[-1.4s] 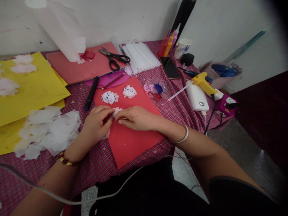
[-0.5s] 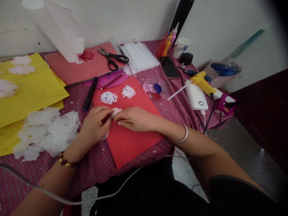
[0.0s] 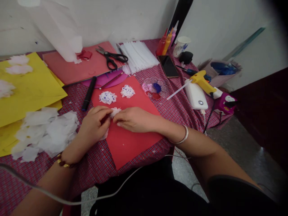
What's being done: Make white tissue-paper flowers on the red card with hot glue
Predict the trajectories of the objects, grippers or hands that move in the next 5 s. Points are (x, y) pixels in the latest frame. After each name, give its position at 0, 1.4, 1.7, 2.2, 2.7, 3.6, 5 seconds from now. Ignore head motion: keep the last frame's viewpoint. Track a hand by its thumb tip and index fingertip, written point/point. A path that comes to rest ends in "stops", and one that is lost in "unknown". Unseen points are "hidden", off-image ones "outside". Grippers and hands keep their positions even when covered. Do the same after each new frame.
wooden craft stick: hidden (128, 131) (128, 131) (128, 132) (128, 133) (127, 137) (126, 142)
right hand: (118, 124)/(115, 125) (120, 125)/(119, 130) (120, 126)/(119, 129) (119, 126)/(118, 130) (119, 127)/(118, 129) (120, 128)/(118, 130) (120, 129)/(119, 131)

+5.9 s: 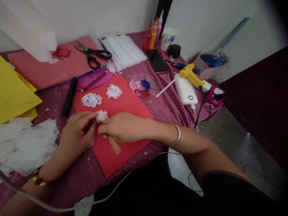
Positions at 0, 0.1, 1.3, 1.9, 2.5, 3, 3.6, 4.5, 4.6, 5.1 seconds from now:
wooden craft stick: (112, 142) (113, 139) (127, 91) (120, 110) (116, 99) (150, 118) stops
yellow hot glue gun: (190, 74) (190, 74) (190, 74) (190, 74) (190, 74) (190, 74) (189, 71) (146, 107) (144, 106) (130, 120)
left hand: (96, 122)/(99, 116) (96, 122)/(96, 113) (94, 129)/(99, 122) (88, 121)/(92, 119) (93, 121)/(92, 111) (80, 114)/(81, 115) (82, 120)/(84, 118) (97, 123)/(103, 119) (97, 123)/(102, 115) (99, 122)/(104, 112)
right hand: (104, 133)/(103, 137) (100, 130)/(99, 134) (107, 95)/(108, 105) (103, 116)/(101, 121) (106, 97)/(107, 104) (147, 114)/(139, 113) (186, 76)/(190, 70) (148, 110)/(143, 104) (145, 110)/(138, 105) (124, 129)/(126, 132)

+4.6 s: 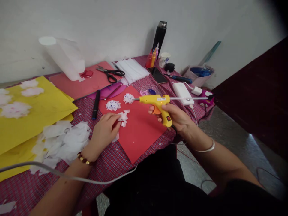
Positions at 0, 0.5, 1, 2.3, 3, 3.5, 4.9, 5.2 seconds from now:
yellow hot glue gun: (158, 104) (148, 116) (140, 127) (141, 129) (138, 128) (138, 127) (142, 127) (145, 127)
small folded white tissue petal: (123, 124) (123, 124) (123, 124) (119, 121) (115, 119) stops
left hand: (120, 122)/(122, 116) (121, 121)/(123, 115) (114, 121)/(119, 118) (117, 120)/(117, 123) (113, 119)/(112, 121) stops
right hand: (159, 107)/(153, 105) (145, 122)/(144, 126) (136, 135)/(138, 129) (138, 136)/(139, 130) (136, 135)/(137, 130) (136, 133)/(139, 129) (138, 134)/(139, 128) (141, 135)/(143, 129)

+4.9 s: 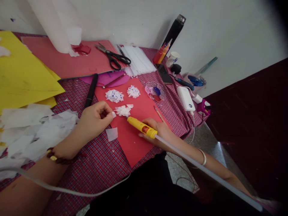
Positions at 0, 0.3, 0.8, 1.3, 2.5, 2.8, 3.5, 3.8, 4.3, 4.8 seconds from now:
wooden craft stick: (161, 117) (161, 117) (161, 117) (161, 117) (160, 116) (161, 114) (151, 106) (151, 107) (146, 112) (140, 109)
yellow hot glue gun: (144, 128) (148, 128) (182, 107) (187, 88) (190, 91) stops
small folded white tissue petal: (114, 114) (115, 114) (121, 120) hidden (113, 121) (113, 118) (115, 119) (118, 120) (112, 121) (117, 118)
left hand: (114, 114)/(111, 116) (114, 113)/(112, 115) (118, 119)/(115, 121) unknown
right hand: (138, 135)/(140, 128) (143, 137)/(144, 130) (173, 110)/(173, 108) (186, 92)/(190, 89) (165, 123)/(157, 113) (166, 123)/(157, 114) (141, 108)/(139, 106) (142, 108)/(144, 110) (137, 114)/(136, 117) (134, 110)/(134, 112)

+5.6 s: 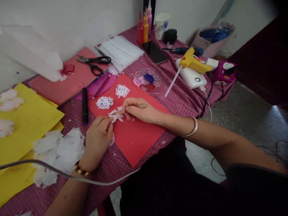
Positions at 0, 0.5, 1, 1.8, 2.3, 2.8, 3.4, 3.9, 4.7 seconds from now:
wooden craft stick: (130, 109) (134, 111) (136, 115) (135, 121) (136, 108) (165, 83) (162, 87) (142, 112) (132, 110)
small folded white tissue petal: (113, 120) (114, 121) (114, 120) (114, 120) (113, 119) hidden hidden (92, 106) (114, 120)
left hand: (111, 122)/(115, 122) (110, 122)/(114, 121) (111, 120)/(114, 121) (112, 121)/(114, 121) (111, 119)/(114, 120) (107, 96)/(109, 97) (120, 111)/(120, 106) (92, 109)/(91, 108) (112, 126)/(115, 127)
right hand: (126, 110)/(124, 113) (128, 115)/(126, 119) (128, 118)/(126, 122) (128, 121)/(127, 125) (129, 110)/(127, 114) (157, 75)/(154, 78) (153, 80)/(151, 84) (136, 113)/(134, 117) (126, 110)/(124, 113)

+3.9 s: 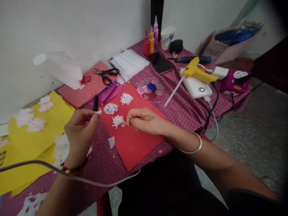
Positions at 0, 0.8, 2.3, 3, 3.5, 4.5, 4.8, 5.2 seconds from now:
wooden craft stick: (139, 120) (132, 117) (135, 123) (133, 120) (134, 126) (134, 121) stops
small folded white tissue petal: (99, 112) (117, 125) hidden hidden hidden hidden hidden hidden
white tissue square: (111, 142) (111, 142) (111, 142) (118, 130) (119, 126) hidden hidden hidden
left hand: (98, 115)/(98, 114) (115, 130)/(118, 131) (102, 141)/(101, 139) (116, 131)/(113, 136) (117, 125)/(116, 129) (74, 140)/(75, 142) (82, 135)/(86, 133) (78, 132)/(79, 137)
right hand: (133, 121)/(131, 125) (127, 116)/(124, 120) (130, 124)/(128, 128) (128, 120)/(124, 124) (129, 127)/(126, 131) (128, 123)/(126, 127) (128, 124)/(127, 128) (129, 126)/(127, 130)

